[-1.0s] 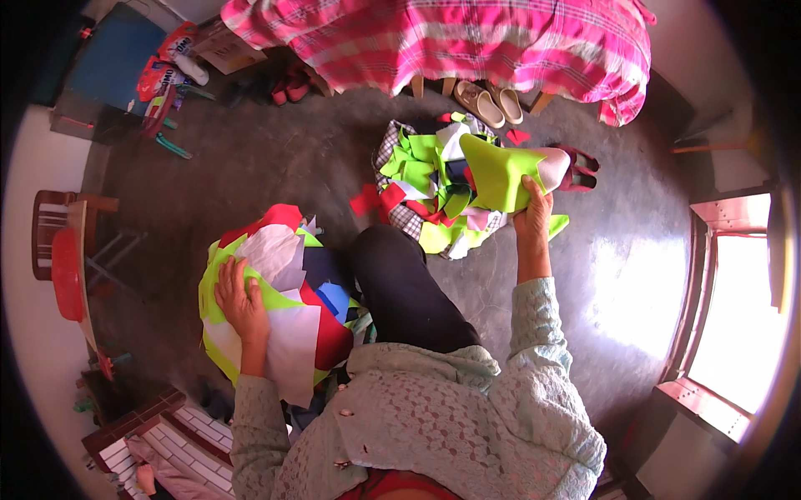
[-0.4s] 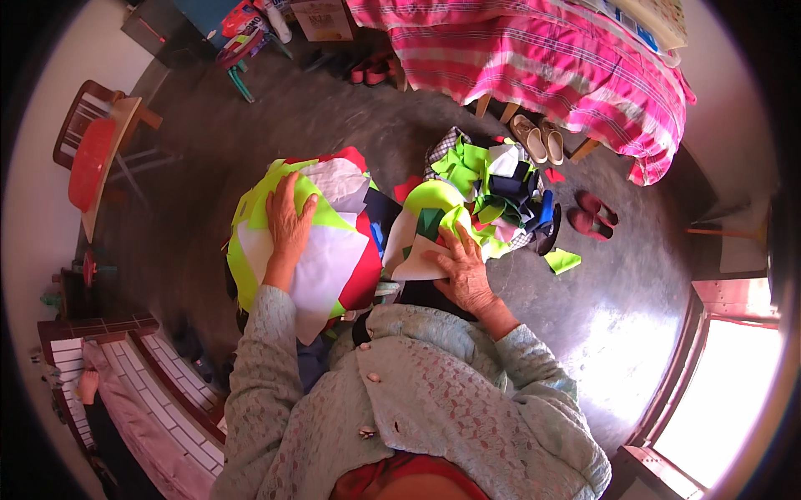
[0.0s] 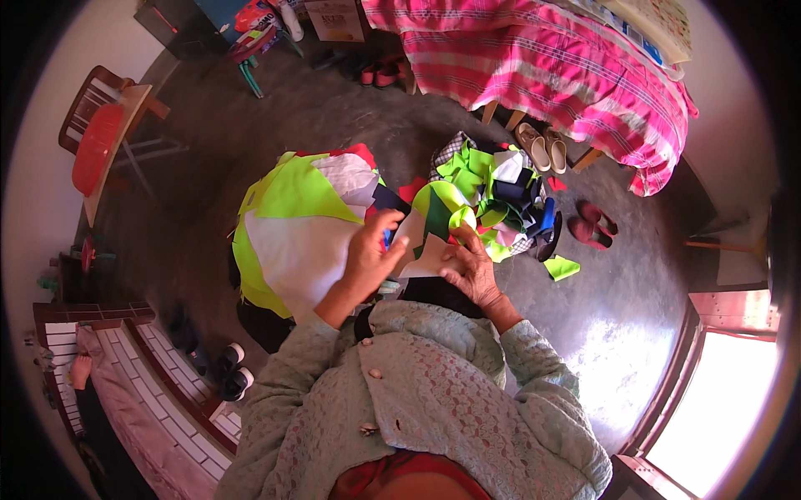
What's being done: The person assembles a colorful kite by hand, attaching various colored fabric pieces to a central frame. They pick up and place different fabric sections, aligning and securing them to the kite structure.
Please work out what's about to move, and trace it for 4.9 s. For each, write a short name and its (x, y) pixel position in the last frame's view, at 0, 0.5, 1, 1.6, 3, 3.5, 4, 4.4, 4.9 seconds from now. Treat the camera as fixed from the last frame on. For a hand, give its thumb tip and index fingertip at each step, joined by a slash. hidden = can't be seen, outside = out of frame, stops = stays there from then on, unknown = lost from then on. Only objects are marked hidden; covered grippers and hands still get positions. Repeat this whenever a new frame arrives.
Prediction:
beige fabric piece: (424, 257) (434, 258) (439, 269) (451, 287) (286, 199) (278, 213) stops
bunch of lime and dark green fabric pieces: (441, 212) (443, 209) (442, 216) (456, 234) (445, 220) stops
left hand: (403, 240)/(396, 214) (419, 246)/(403, 225) (423, 265)/(411, 256) (433, 307)/(434, 297) (260, 231)/(252, 223) (250, 251)/(233, 246) (264, 237)/(233, 229) (302, 237)/(270, 220) (302, 236)/(269, 220)
right hand: (439, 271)/(447, 254) (436, 237)/(464, 208) (452, 245)/(459, 226) (492, 237)/(497, 230) (444, 259)/(454, 219) (444, 257)/(455, 219) (444, 258)/(457, 220) (446, 257)/(457, 219) (469, 246)/(462, 219)

